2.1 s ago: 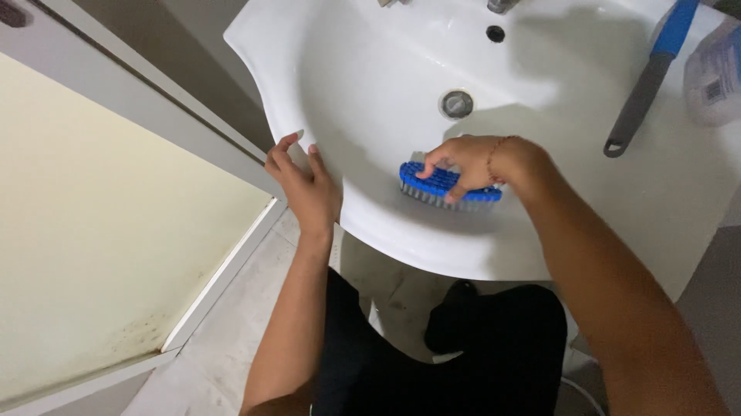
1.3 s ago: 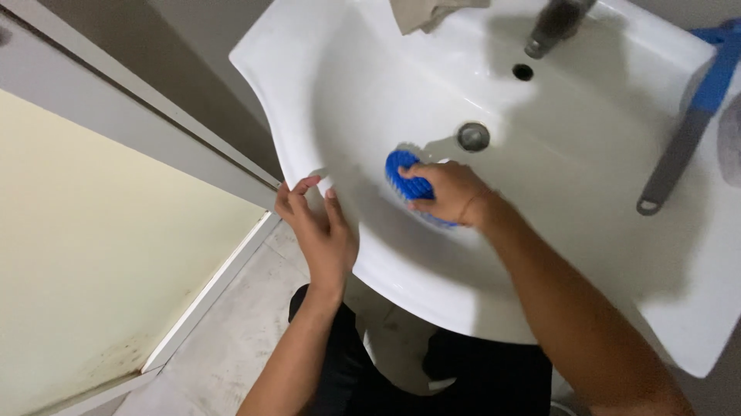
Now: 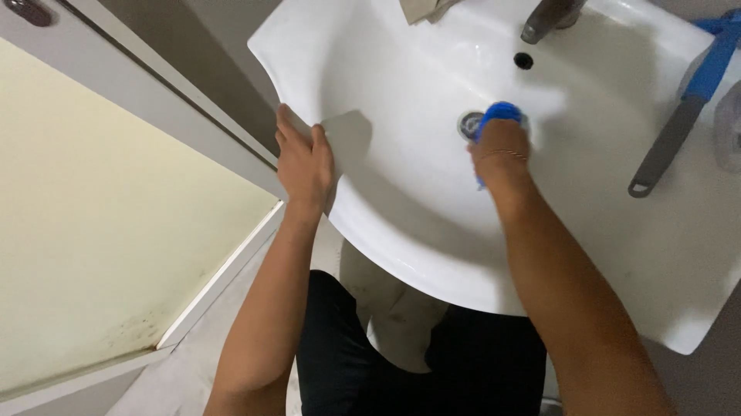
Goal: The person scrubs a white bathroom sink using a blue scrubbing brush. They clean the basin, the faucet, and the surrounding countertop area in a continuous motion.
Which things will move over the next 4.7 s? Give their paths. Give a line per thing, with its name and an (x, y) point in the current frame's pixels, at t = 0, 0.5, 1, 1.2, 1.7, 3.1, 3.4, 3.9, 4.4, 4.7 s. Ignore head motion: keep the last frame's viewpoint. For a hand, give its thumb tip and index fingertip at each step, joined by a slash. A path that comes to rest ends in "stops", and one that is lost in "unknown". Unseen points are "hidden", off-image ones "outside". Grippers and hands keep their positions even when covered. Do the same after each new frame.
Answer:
blue scrubbing brush: (496, 136) (414, 149) (432, 184) (393, 137) (440, 103) (386, 143) (461, 203) (353, 21) outside (346, 40)
left hand: (316, 125)/(282, 108) (314, 120)/(281, 106) (311, 116)/(280, 102) (310, 116)/(283, 104) (301, 120)/(273, 108) (309, 119)/(293, 103) (297, 137)/(300, 146) (293, 140)/(322, 163) stops
right hand: (468, 150)/(485, 144) (410, 169)/(407, 142) (432, 206)/(420, 176) (387, 154)/(386, 125) (450, 125)/(438, 94) (374, 160)/(380, 138) (449, 216)/(443, 195) (329, 40)/(353, 16) outside (338, 64)/(341, 28)

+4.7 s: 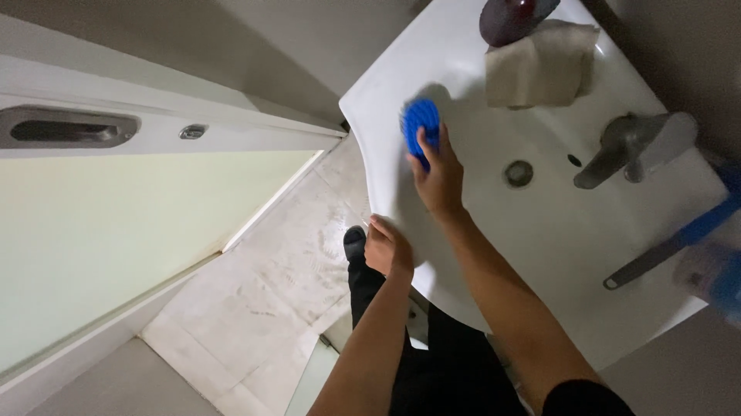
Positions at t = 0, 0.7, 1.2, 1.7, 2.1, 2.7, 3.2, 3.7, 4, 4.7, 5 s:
blue scrubbing brush: (421, 135) (452, 205) (492, 250) (452, 244) (458, 246) (488, 265) (453, 243) (455, 239) (472, 264) (455, 282) (450, 276)
right hand: (411, 152)/(420, 126) (448, 227)/(448, 204) (491, 257)/(485, 236) (449, 255)/(450, 235) (455, 258)/(455, 237) (483, 268)/(486, 253) (452, 260)/(453, 237) (448, 257)/(455, 235) (468, 271)/(470, 256) (444, 294)/(451, 279) (439, 286)/(448, 276)

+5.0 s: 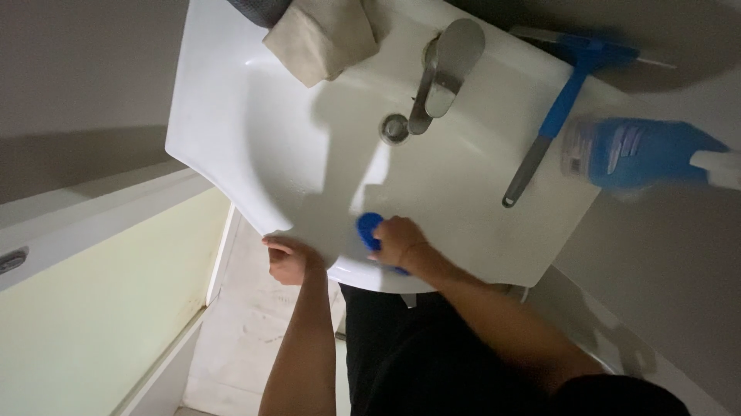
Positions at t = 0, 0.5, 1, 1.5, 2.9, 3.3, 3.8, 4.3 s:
blue scrubbing brush: (380, 240) (389, 234) (385, 220) (334, 179) (370, 173) (305, 141) (263, 142) (267, 135)
right hand: (373, 255)/(379, 240) (394, 246)/(380, 231) (380, 240)/(385, 221) (328, 201)/(340, 183) (366, 192)/(375, 181) (290, 155)/(307, 142) (247, 150)/(275, 158) (253, 137)/(275, 139)

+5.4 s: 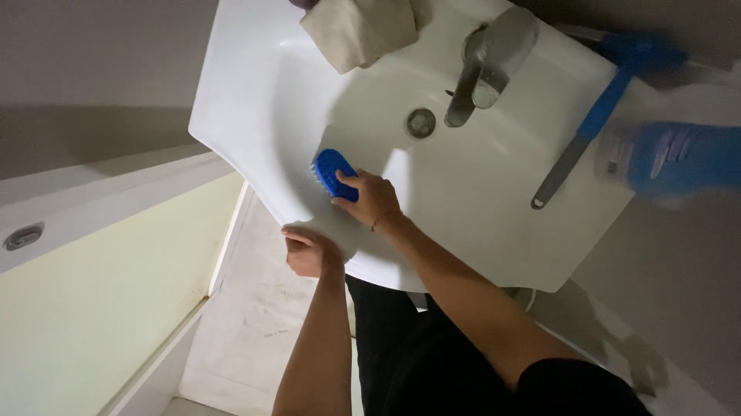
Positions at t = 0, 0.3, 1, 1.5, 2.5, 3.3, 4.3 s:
blue scrubbing brush: (338, 179) (392, 223) (433, 229) (419, 242) (574, 239) (606, 241) (589, 272)
left hand: (281, 231)/(302, 230) (281, 228)/(302, 227) (279, 226)/(299, 226) (278, 231)/(301, 233) (283, 195)/(280, 199) (344, 236)/(328, 238) (356, 241)/(329, 242)
right hand: (338, 201)/(339, 176) (394, 238)/(391, 216) (427, 246)/(436, 247) (410, 250)/(426, 239) (550, 255)/(566, 240) (601, 250)/(616, 231) (567, 276)/(591, 264)

